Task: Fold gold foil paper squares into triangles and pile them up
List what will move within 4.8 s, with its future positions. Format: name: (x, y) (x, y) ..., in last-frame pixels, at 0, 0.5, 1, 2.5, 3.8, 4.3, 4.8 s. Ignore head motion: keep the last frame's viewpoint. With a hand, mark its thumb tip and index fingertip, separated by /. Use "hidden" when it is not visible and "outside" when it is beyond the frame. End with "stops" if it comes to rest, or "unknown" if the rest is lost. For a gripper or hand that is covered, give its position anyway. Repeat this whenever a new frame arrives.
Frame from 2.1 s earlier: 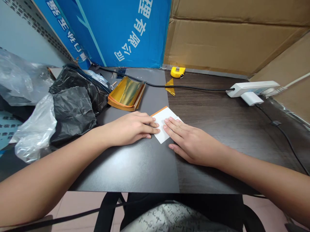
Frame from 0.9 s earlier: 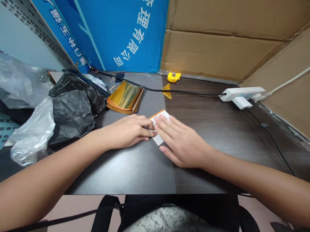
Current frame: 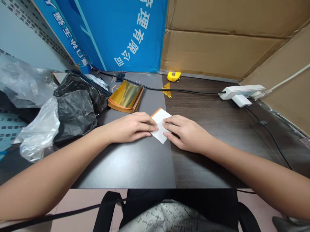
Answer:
left hand: (150, 134)/(158, 130) (151, 136)/(156, 127) (152, 125)/(158, 128) (157, 138)/(167, 134) (157, 138)/(167, 134) (157, 137)/(168, 135) (156, 138)/(165, 136)

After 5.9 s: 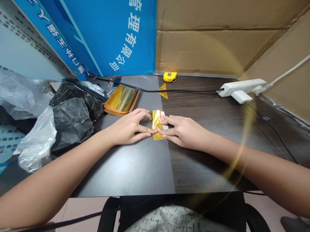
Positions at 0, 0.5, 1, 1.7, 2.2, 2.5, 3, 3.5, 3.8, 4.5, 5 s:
gold foil paper with white backing: (159, 125) (158, 125) (158, 126) (158, 126) (158, 125) (163, 128) (161, 135) (165, 138) stops
left hand: (150, 135)/(157, 133) (150, 126)/(154, 122) (147, 118)/(151, 113) (150, 143)/(154, 141) (153, 142)/(154, 144) (154, 131)/(150, 129) (154, 131)/(150, 129) (157, 126)/(156, 128) (156, 129)/(158, 129) (155, 132)/(159, 130) (154, 133)/(157, 134)

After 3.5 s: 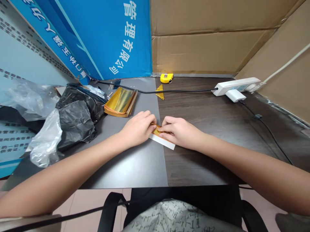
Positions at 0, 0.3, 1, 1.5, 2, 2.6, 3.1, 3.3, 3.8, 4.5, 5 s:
left hand: (153, 125)/(152, 127) (152, 128)/(153, 128) (150, 131)/(154, 128) (149, 131)/(152, 133) (149, 131)/(151, 133) (148, 133)/(151, 134) (148, 134)/(152, 134) (147, 133)/(152, 134) (144, 133)/(147, 136) (147, 134)/(149, 135) (149, 136)/(149, 137)
right hand: (159, 134)/(158, 134) (160, 134)/(157, 132) (160, 130)/(155, 130) (158, 131)/(154, 131) (156, 131)/(155, 133) (158, 133)/(156, 134) (157, 135)/(153, 135) (156, 135)/(153, 137) (156, 136)/(153, 137) (157, 134)/(153, 135) (165, 129)/(160, 131)

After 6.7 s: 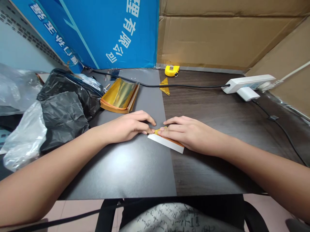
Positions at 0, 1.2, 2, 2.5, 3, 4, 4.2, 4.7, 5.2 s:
gold foil paper with white backing: (166, 139) (167, 140) (168, 163) (168, 167) (165, 135) (162, 132) stops
left hand: (148, 130)/(151, 136) (150, 139)/(152, 133) (179, 213)/(169, 193) (176, 198)/(170, 197) (159, 138)/(155, 139) (157, 136)/(151, 138) stops
right hand: (171, 137)/(159, 136) (174, 140)/(159, 138) (172, 158)/(161, 159) (170, 164)/(166, 162) (172, 136)/(168, 142) (162, 135)/(169, 143) (162, 134)/(172, 142) stops

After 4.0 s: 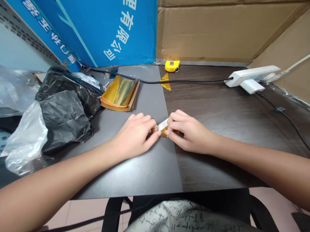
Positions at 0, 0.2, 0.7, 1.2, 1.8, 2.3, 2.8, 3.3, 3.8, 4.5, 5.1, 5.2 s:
gold foil paper with white backing: (165, 129) (164, 129) (163, 129) (163, 129) (162, 130) (164, 130) (169, 128) (169, 129) (169, 128) (164, 127) (159, 158) (159, 159)
left hand: (159, 132)/(153, 135) (159, 132)/(153, 134) (158, 131)/(152, 135) (158, 132)/(152, 136) (154, 133)/(148, 135) (160, 141)/(158, 139) (161, 142)/(158, 139) (161, 142)/(156, 140) (160, 143)/(157, 140) (162, 147)/(164, 143) (179, 205)/(163, 196) (178, 198)/(163, 203)
right hand: (165, 132)/(173, 139) (165, 131)/(175, 138) (165, 131)/(176, 138) (165, 131)/(176, 138) (165, 131)/(167, 137) (165, 132)/(168, 137) (183, 136)/(169, 142) (183, 135)/(176, 144) (182, 135)/(171, 143) (173, 140)/(168, 141) (177, 185)/(182, 182) (177, 190)/(181, 187)

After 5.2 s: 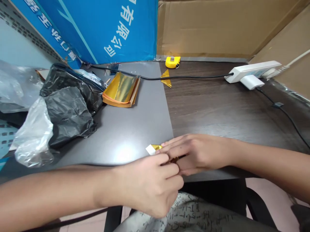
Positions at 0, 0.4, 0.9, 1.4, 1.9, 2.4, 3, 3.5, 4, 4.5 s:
gold foil paper with white backing: (159, 152) (165, 134) (164, 128) stops
left hand: (177, 187)/(164, 191) (172, 155)/(167, 154) (169, 142)/(165, 143) (168, 142)/(164, 143) (168, 142)/(164, 144) (166, 140)/(163, 142) (165, 141)/(162, 143) (165, 141)/(162, 142) (162, 135)/(157, 136) (157, 127)/(157, 128)
right hand: (177, 179)/(180, 177) (172, 151)/(174, 150) (172, 141)/(171, 144) (176, 145)/(172, 147) (178, 152)/(172, 148) (179, 151)/(172, 149) (179, 151)/(171, 148) (179, 152)/(170, 149) (178, 151)/(170, 149) (182, 142)/(175, 140)

